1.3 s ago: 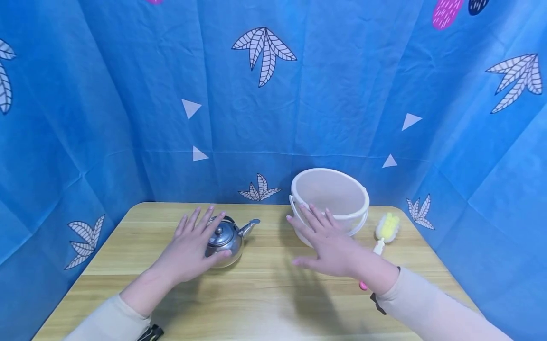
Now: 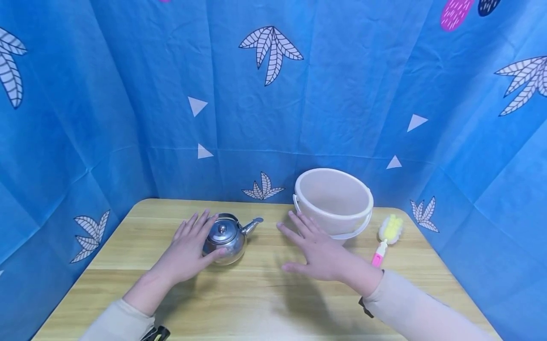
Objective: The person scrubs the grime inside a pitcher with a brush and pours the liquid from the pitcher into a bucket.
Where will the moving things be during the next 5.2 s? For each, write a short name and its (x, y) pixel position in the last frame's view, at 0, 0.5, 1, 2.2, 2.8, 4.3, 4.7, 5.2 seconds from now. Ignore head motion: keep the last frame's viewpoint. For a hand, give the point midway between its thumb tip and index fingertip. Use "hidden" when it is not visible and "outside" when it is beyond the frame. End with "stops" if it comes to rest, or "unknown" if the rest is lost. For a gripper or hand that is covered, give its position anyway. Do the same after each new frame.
right hand: (276, 246) (270, 246) (263, 247) (249, 245) (245, 241) (226, 234) (224, 232) (222, 232)

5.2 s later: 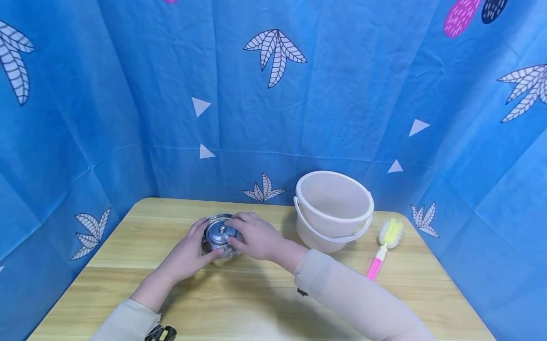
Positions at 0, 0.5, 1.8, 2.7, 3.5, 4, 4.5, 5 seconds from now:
right hand: (222, 232) (220, 231) (217, 229) stops

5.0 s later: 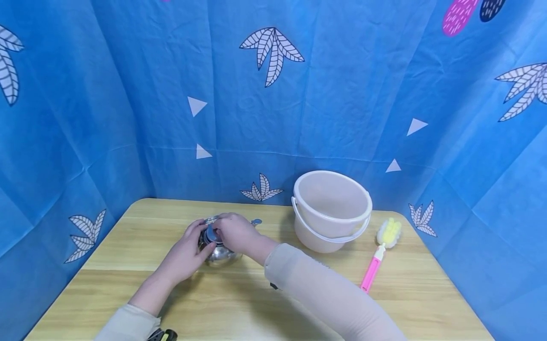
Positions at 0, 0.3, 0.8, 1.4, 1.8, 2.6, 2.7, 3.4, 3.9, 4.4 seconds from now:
round steel teapot lid with knob: (218, 232) (218, 232) (218, 231) (220, 232) (224, 236) (235, 244) (238, 244) (259, 244) (271, 242) (279, 245)
right hand: (210, 231) (210, 230) (213, 230) (215, 232) (219, 236) (231, 244) (233, 244) (254, 244) (265, 243) (274, 246)

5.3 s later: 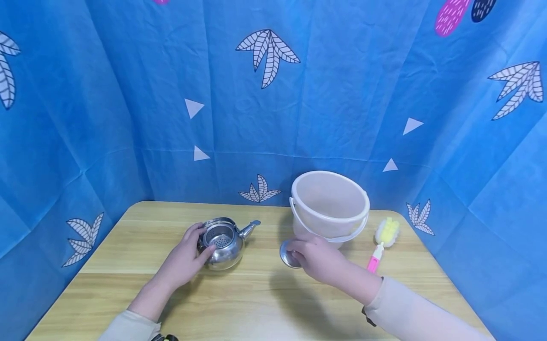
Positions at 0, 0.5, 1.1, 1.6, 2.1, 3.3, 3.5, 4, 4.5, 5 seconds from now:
round steel teapot lid with knob: (291, 253) (298, 258) (308, 267) (312, 274) (316, 280) (319, 292) (319, 294) stops
right hand: (287, 254) (294, 258) (303, 267) (308, 273) (311, 281) (315, 295) (314, 298) (314, 301) (316, 302) (314, 298)

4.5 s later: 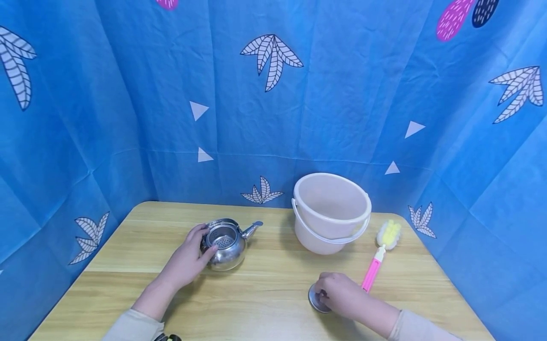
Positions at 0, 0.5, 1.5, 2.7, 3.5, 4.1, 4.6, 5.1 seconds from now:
right hand: (317, 303) (316, 298) (310, 288) (297, 274) (286, 266) (279, 262) (274, 259) (267, 257)

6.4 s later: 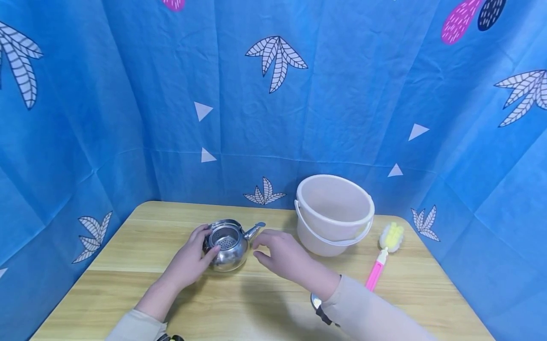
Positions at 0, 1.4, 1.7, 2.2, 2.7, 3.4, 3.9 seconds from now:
right hand: (249, 252) (236, 250) (234, 250) (229, 251) (227, 252) (223, 252) (221, 252)

